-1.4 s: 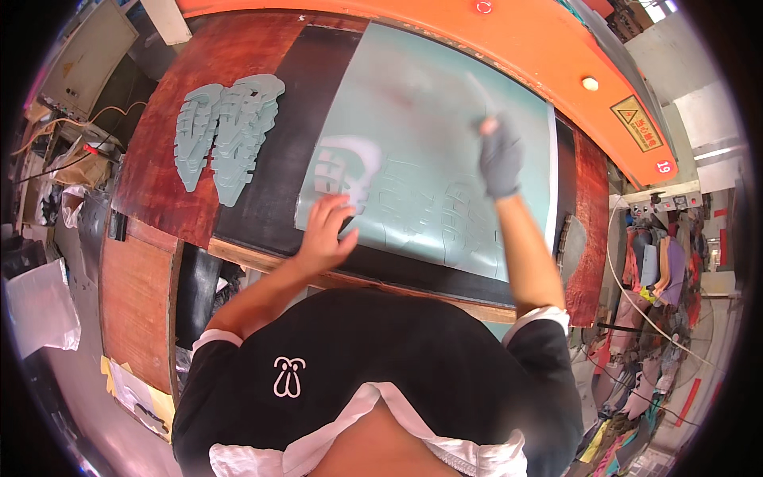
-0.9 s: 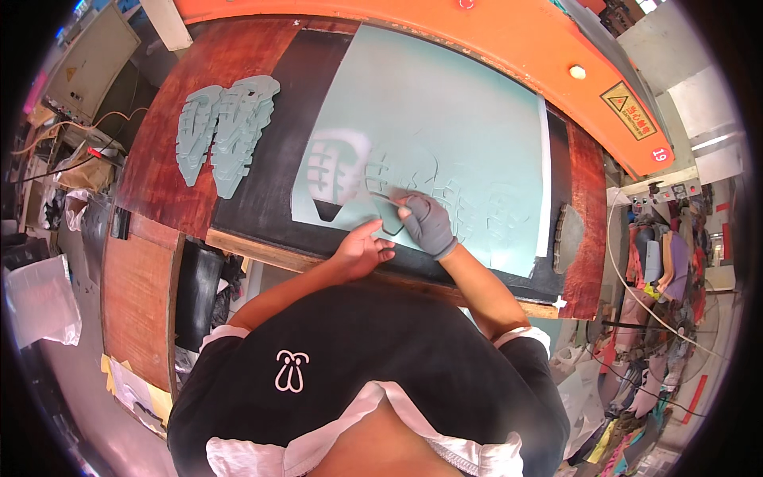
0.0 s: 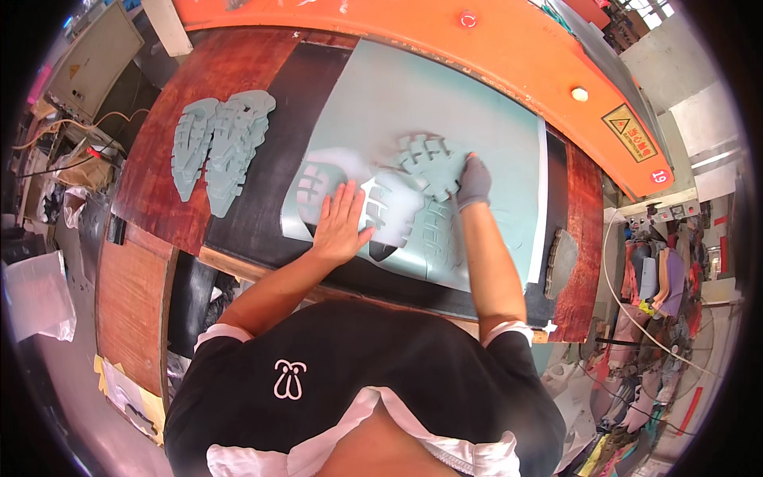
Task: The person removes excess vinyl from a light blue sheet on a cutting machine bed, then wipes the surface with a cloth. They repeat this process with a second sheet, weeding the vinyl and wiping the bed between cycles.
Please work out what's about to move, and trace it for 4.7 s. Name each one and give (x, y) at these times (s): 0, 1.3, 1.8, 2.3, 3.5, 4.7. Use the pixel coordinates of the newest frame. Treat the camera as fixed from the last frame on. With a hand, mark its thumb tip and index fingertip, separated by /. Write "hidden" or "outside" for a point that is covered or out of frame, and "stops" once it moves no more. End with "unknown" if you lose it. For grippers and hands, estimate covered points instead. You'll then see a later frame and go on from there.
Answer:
bunch of light blue cut-out pieces: (432, 163) (444, 245) (462, 199) (541, 117) (507, 232) (599, 149)
left hand: (369, 231)/(361, 193) (431, 259)/(444, 261) (434, 248)/(440, 222) (417, 255)/(423, 227) (486, 309)/(489, 305) (455, 295)/(471, 277)
right hand: (461, 155)/(455, 158) (452, 271)/(453, 250) (487, 186)/(477, 196) (580, 120)/(567, 122) (518, 241)/(511, 238) (618, 146)/(606, 145)

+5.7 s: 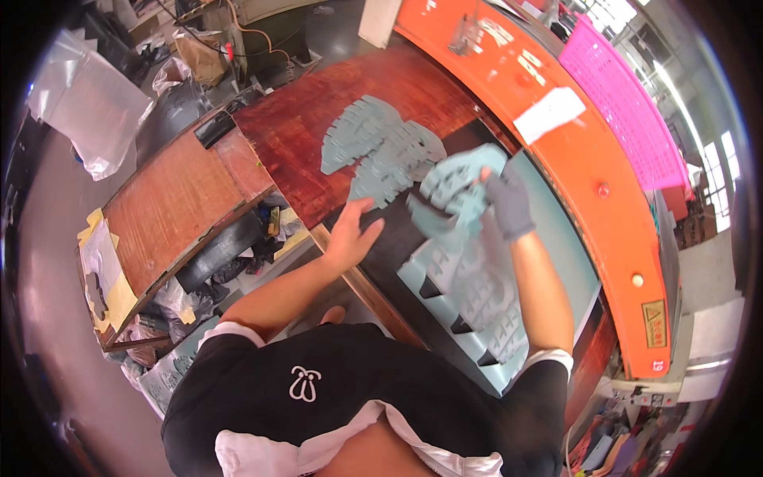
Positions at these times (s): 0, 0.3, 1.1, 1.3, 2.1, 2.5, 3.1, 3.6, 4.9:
light blue vinyl sheet: (513, 268) (513, 268) (513, 268) (507, 277) (496, 296) (500, 293) (493, 290) stops
bunch of light blue cut-out pieces: (459, 185) (419, 78) (393, 162) stops
grey-brown shield-shaped cutting die: (558, 398) (558, 398) (558, 398) (558, 398) (558, 398) (557, 395) (562, 388) (494, 253) (465, 243)
left hand: (383, 228)/(373, 208) (354, 238)/(351, 227) (375, 252)/(377, 235) (402, 255)/(395, 252) (418, 251)/(422, 233) (444, 252)/(449, 226) (414, 248)/(420, 237) (417, 261)/(427, 249) (491, 193)/(493, 192)
right hand: (485, 171)/(479, 163) (416, 94)/(422, 82) (498, 319)/(509, 315) (524, 390)/(527, 396) (524, 405)/(517, 407) (543, 398)/(554, 402) (562, 380)/(571, 379) (498, 245)/(520, 243) (457, 272)/(493, 252)

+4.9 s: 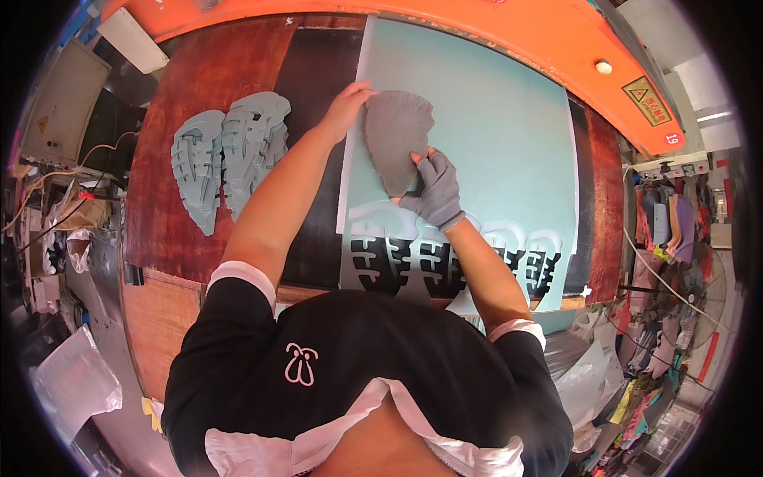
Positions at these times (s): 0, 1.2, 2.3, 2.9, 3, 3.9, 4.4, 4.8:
grey-brown shield-shaped cutting die: (397, 137) (356, 113) (356, 113) (356, 113) (356, 113) (377, 207) (423, 248) (420, 282)
red wooden sliding table with black mat: (399, 161) (414, 163) (419, 197) (385, 290) (384, 297) (378, 374) stops
left hand: (368, 91)/(373, 84) (309, 235)/(299, 248) (294, 208)/(285, 213) (319, 340)/(314, 347) (320, 344)/(315, 350) (342, 334)/(332, 321) stops
right hand: (399, 199)/(416, 155) (486, 249)/(493, 238) (513, 229)/(515, 226) (498, 334)/(499, 335) (499, 338)/(500, 338) (353, 334)/(375, 297) (390, 327)/(417, 303) (390, 329)/(417, 304)

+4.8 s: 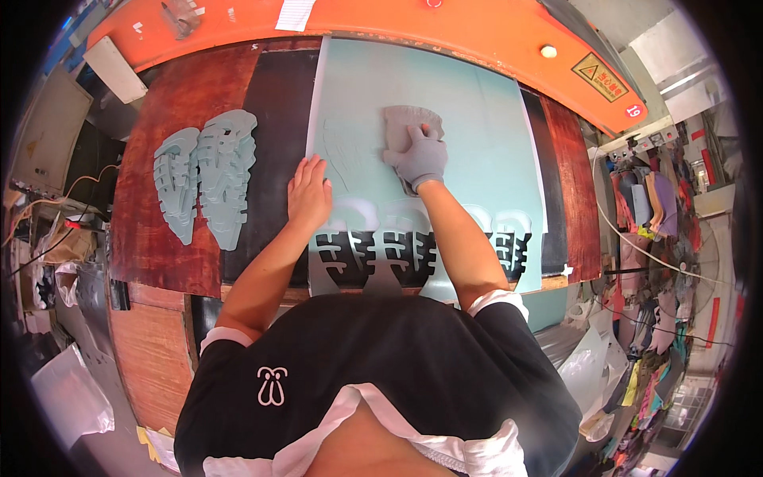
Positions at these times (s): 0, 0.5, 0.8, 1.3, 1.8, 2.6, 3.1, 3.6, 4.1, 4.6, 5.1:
grey-brown shield-shaped cutting die: (411, 141) (407, 148) (407, 148) (407, 148) (407, 148) (407, 148) (407, 148) (407, 148) (403, 290) (463, 305) (463, 316)
red wooden sliding table with black mat: (376, 167) (376, 167) (378, 184) (413, 215) (406, 225) (431, 244) (408, 358) (404, 414) stops
left hand: (326, 184)/(322, 164) (316, 226)/(307, 199) (301, 269)/(296, 259) (286, 250)/(280, 260) (267, 234)/(263, 242) (258, 233)/(251, 241) (304, 376)/(300, 386) (315, 408)/(313, 409) (380, 366)/(375, 351) (380, 373)/(379, 362) (382, 376)/(381, 366)
right hand: (386, 157)/(412, 131) (439, 189)/(456, 173) (443, 284)/(449, 280) (430, 257)/(438, 249) (516, 215)/(517, 208) (530, 230)/(529, 234) (539, 321)/(536, 322) (515, 341)/(528, 327) (387, 351)/(416, 317) (446, 347)/(468, 313) (452, 339)/(475, 309)

